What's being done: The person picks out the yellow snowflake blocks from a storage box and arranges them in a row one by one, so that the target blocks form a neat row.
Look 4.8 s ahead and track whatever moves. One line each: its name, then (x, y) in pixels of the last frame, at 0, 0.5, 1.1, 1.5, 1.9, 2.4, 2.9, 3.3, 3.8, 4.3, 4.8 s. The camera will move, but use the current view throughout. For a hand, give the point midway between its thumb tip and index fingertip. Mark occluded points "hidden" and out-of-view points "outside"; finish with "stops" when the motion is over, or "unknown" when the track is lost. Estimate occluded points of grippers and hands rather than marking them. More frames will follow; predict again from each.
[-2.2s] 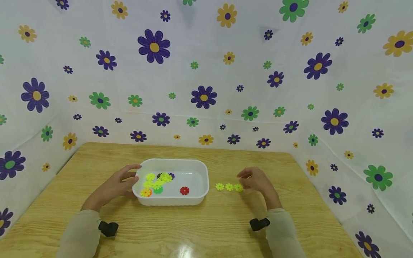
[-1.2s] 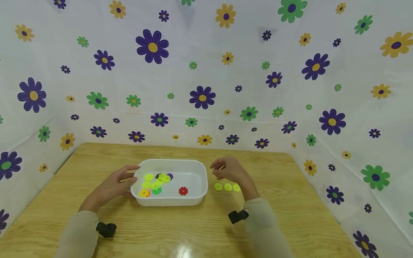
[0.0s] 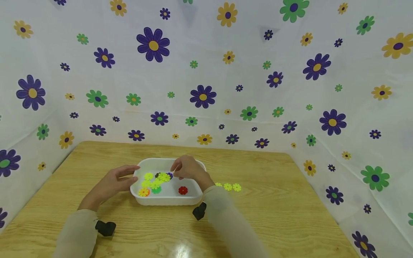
yellow snowflake block: (166, 178) (166, 178) (164, 177) (163, 181) (167, 183) (174, 182) (187, 179) (203, 177) (218, 179) (232, 179) (241, 181)
right hand: (175, 172) (169, 174) (168, 177) (168, 179) (169, 177) (177, 177) (188, 174) (204, 173) (220, 173) (233, 173) (242, 175)

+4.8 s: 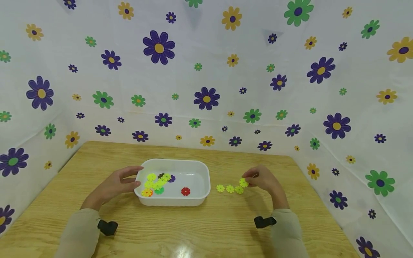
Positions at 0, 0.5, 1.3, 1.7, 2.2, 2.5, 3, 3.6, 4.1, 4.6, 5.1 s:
yellow snowflake block: (243, 183) (248, 185) (250, 188) stops
right hand: (245, 177) (249, 180) (251, 183) (250, 184) (250, 185) (250, 185) (250, 185) (249, 185) (250, 185) (251, 184) (240, 178)

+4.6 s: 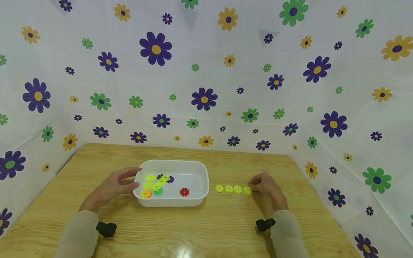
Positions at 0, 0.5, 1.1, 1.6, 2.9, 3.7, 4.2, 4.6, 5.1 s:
yellow snowflake block: (145, 193) (145, 193) (145, 193) (145, 193) (144, 192) (150, 186) (163, 181) (173, 180) (190, 180)
right hand: (250, 184) (238, 178) (211, 173) (182, 176) (149, 192) (156, 184) (165, 176) (174, 176) (190, 176)

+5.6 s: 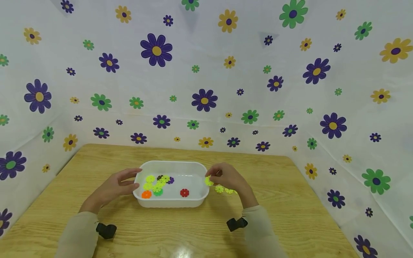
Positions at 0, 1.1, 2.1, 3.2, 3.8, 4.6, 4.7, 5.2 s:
yellow snowflake block: (209, 181) (242, 183) (255, 187) (256, 189) stops
right hand: (209, 177) (243, 179) (256, 183) (257, 185) stops

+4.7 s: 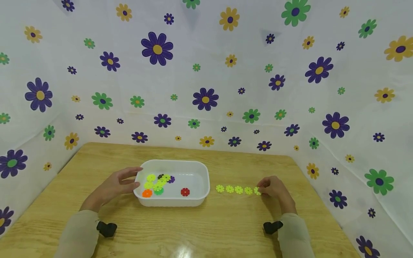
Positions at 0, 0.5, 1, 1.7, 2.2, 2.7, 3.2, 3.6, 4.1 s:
right hand: (259, 187) (258, 187) (258, 187) (258, 187) (259, 186) (250, 179) (227, 173) (210, 171) (187, 174)

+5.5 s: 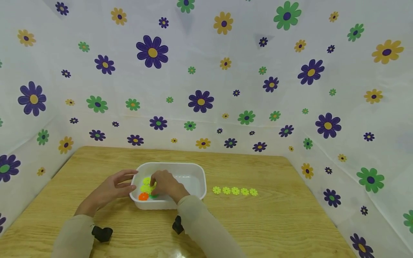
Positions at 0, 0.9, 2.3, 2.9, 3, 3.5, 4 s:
yellow snowflake block: (152, 190) (155, 190) (184, 185) (200, 184) (202, 184) (215, 185) (229, 185)
right hand: (154, 189) (160, 185) (186, 179) (201, 178) (203, 178) (216, 178) (230, 179)

